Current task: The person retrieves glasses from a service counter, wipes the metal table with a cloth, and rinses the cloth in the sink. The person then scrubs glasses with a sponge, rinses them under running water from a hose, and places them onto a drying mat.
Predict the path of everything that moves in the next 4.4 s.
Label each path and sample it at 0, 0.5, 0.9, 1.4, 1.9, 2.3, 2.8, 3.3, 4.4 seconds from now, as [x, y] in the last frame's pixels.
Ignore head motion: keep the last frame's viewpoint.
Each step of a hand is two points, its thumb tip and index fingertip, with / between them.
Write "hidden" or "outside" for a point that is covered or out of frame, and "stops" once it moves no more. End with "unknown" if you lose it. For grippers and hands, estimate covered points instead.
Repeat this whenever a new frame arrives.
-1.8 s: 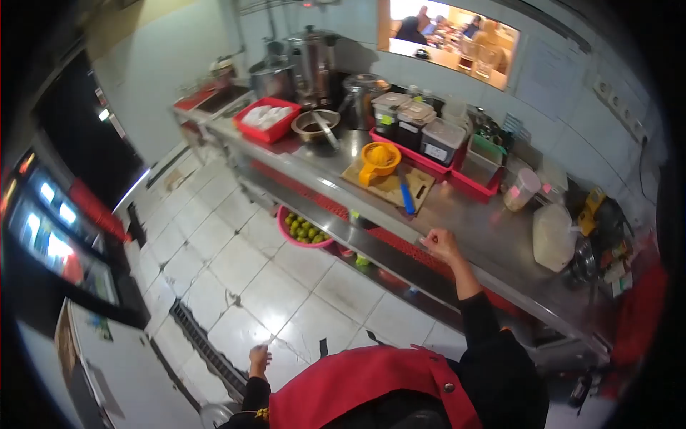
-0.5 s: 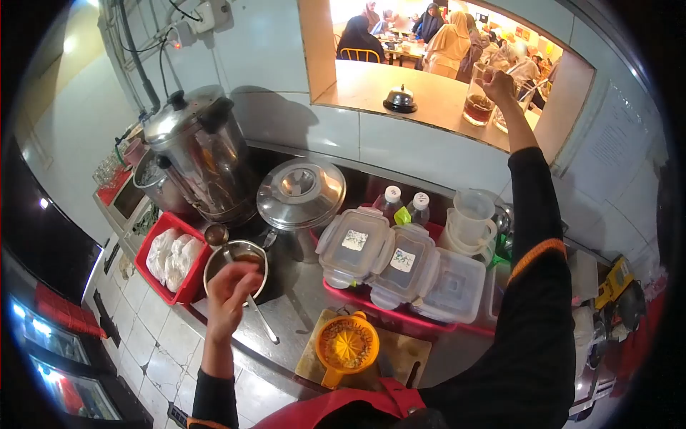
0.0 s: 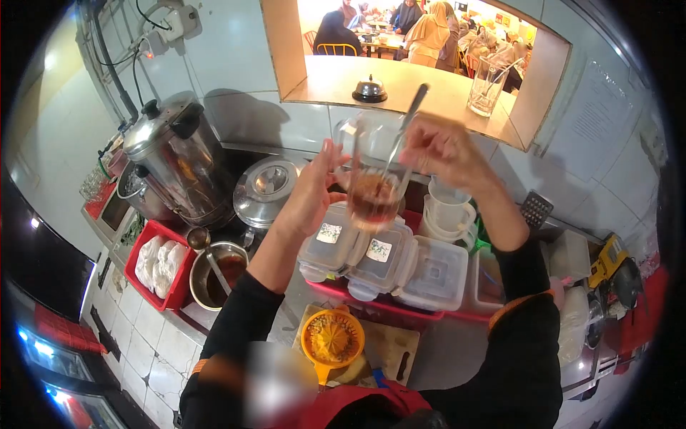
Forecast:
glass mug with leftover tea and spoon: [376, 180] [300, 216] [222, 274] [164, 339] [109, 361] [90, 350] [85, 297] [77, 248] [110, 192]
empty glass mug with spoon: [486, 89] [483, 95] [491, 84] [344, 150] [161, 360] [126, 362] [100, 311] [85, 258] [117, 210]
left hand: [320, 145]/[345, 154] [249, 204]/[254, 228] [177, 279]/[183, 302] [148, 362]/[145, 366] [113, 382]/[105, 379] [88, 363]/[83, 362] [77, 307]/[74, 306] [72, 255]/[69, 253] [101, 202]/[101, 198]
right hand: [403, 154]/[415, 152] [442, 61]/[438, 46] [484, 73]/[493, 68] [294, 183]/[305, 174] [118, 385]/[112, 377] [95, 368]/[91, 363] [82, 299]/[79, 296] [138, 237]/[139, 228] [140, 225]/[146, 223]

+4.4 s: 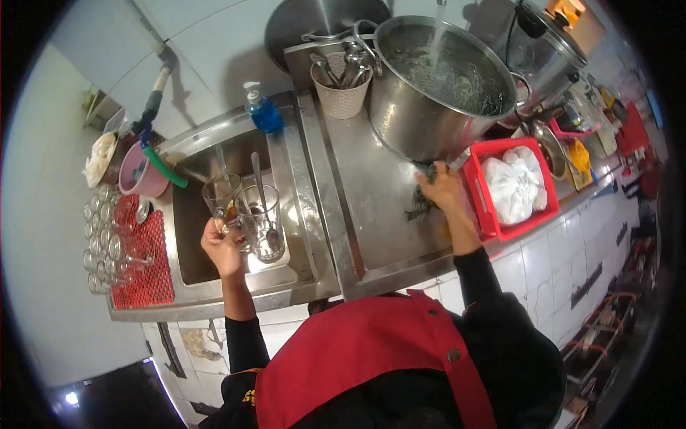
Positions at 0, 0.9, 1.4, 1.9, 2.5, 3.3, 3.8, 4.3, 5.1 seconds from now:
glass mug with leftover tea and spoon: [224, 201] [244, 188] [246, 187] [238, 194] [229, 202] [234, 206] [231, 198] [236, 195] [243, 191]
empty glass mug with spoon: [262, 223] [251, 203] [264, 187] [252, 199] [239, 211] [250, 218] [249, 198] [254, 194] [261, 189]
green cloth: [427, 193] [369, 215] [369, 215] [369, 215] [376, 225] [266, 250] [272, 252] stops
black faucet valve lever: [145, 120] [145, 120] [145, 120] [145, 120] [145, 120] [145, 120] [142, 124] [140, 127] [138, 133]
left hand: [236, 233]/[231, 222] [229, 197]/[225, 193] [240, 191]/[235, 186] unknown
right hand: [422, 178]/[436, 165] [412, 61]/[417, 53] outside unknown

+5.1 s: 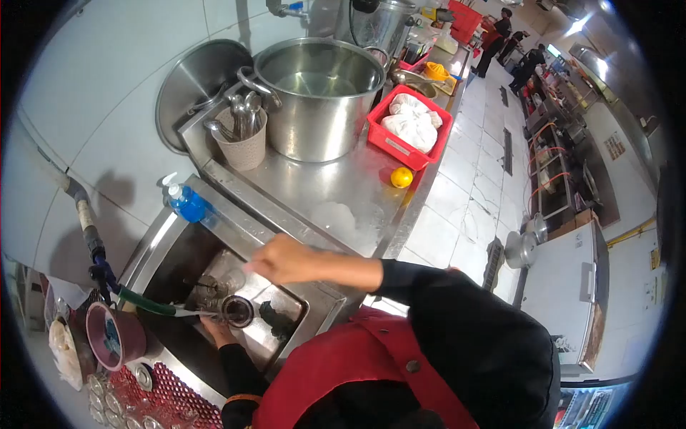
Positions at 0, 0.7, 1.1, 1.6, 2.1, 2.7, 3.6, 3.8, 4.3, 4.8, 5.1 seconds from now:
green cloth: [277, 320] [277, 320] [277, 320] [248, 306] [219, 291] [232, 287] [207, 296] [208, 285] [202, 287] [222, 297] [214, 296]
left hand: [201, 305]/[207, 297] [216, 310]/[217, 307] [216, 346]/[215, 342] [242, 394]/[240, 389] [204, 327]/[217, 313] [203, 312]/[209, 303] [172, 331]/[173, 326] [183, 318]/[212, 305] [172, 312]/[184, 302] [189, 323]/[196, 308] [199, 319]/[204, 316]
right hand: [249, 270]/[268, 268] [312, 282]/[324, 281] [257, 330]/[255, 325] [260, 325]/[254, 325] [201, 317]/[195, 310] [207, 324]/[209, 314] [212, 313]/[203, 302] [192, 313]/[182, 309] [188, 309]/[180, 302] [180, 324]/[179, 328] [175, 334]/[172, 331]

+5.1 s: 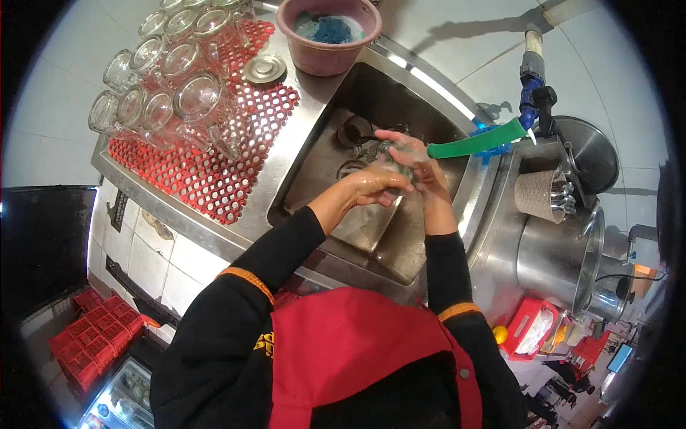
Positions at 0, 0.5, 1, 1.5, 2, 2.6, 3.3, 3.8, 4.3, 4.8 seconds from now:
green cloth: [394, 168] [392, 173] [400, 160] [397, 162] [405, 157] [410, 178] [476, 256] [514, 318] [526, 362] [540, 339]
left hand: [410, 181]/[409, 184] [404, 187]/[394, 177] [408, 178]/[409, 173] [409, 175]/[394, 165] [409, 175]/[411, 169] [423, 197]/[407, 182] [490, 244]/[483, 254] [535, 307]/[530, 297] [549, 350]/[550, 344] [588, 308]/[588, 305]
right hand: [393, 149]/[383, 136] [381, 141]/[382, 156] [401, 139]/[392, 126] [394, 122]/[391, 139] [405, 132]/[395, 122] [420, 146]/[412, 156] [482, 281]/[483, 263] [518, 338]/[523, 336] [544, 364]/[547, 356] [535, 365]/[540, 358]

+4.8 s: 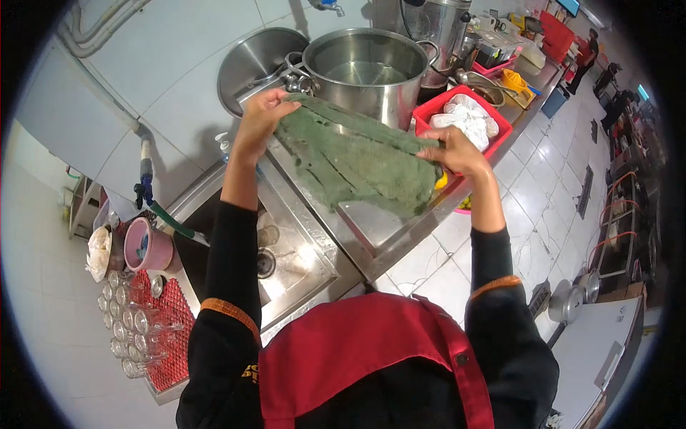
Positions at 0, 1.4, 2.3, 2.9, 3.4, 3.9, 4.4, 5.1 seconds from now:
green cloth: [356, 159] [330, 167] [375, 243] [413, 188] [379, 210] [334, 182] [370, 249] [366, 259]
yellow lemon: [441, 179] [441, 179] [441, 181] [325, 144] [315, 140] stops
left hand: [297, 103]/[297, 102] [283, 229]/[284, 224] [442, 188]/[447, 170] [335, 149]/[332, 134] [321, 143]/[313, 124] [288, 169]/[268, 153] [229, 236]/[232, 233] [228, 237]/[231, 233]
right hand: [421, 155]/[417, 145] [300, 158]/[306, 140] [372, 217]/[366, 208] [432, 161]/[431, 150] [367, 233]/[385, 208] [327, 175]/[335, 157] [368, 249]/[365, 235] [351, 258]/[352, 248]

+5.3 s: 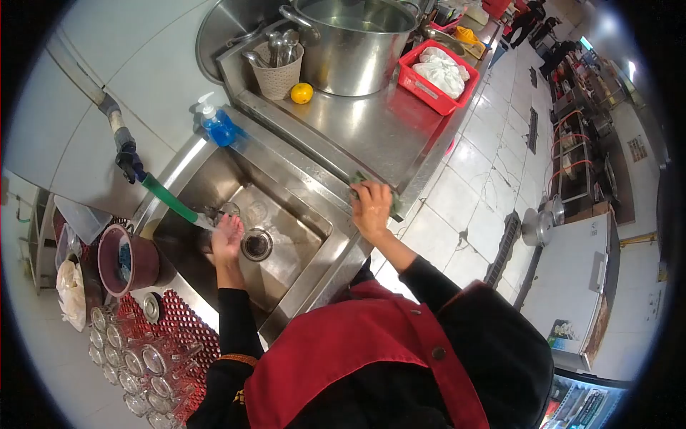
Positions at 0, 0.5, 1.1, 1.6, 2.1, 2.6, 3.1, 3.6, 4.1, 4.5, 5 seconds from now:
green cloth: [377, 196] [237, 240] [229, 235] [222, 232] [239, 224] [225, 224] [219, 232] [203, 230] [211, 234] [216, 229] [209, 234]
left hand: [223, 218]/[226, 214] [214, 230]/[231, 223] [207, 239]/[222, 234] [213, 223]/[222, 217] [211, 206]/[213, 206] [198, 234]/[211, 232] [201, 229]/[213, 221] [198, 234]/[204, 223] [206, 225]/[218, 221] [194, 238]/[213, 225] [199, 217]/[212, 214]
right hand: [358, 200]/[355, 187] [214, 222]/[215, 216] [197, 254]/[209, 246] [213, 255]/[213, 251] [212, 206]/[214, 203] [219, 248]/[205, 238] [201, 223]/[209, 217] [201, 266]/[204, 256] [199, 252]/[210, 245] [197, 216]/[208, 215] [215, 245]/[202, 239]

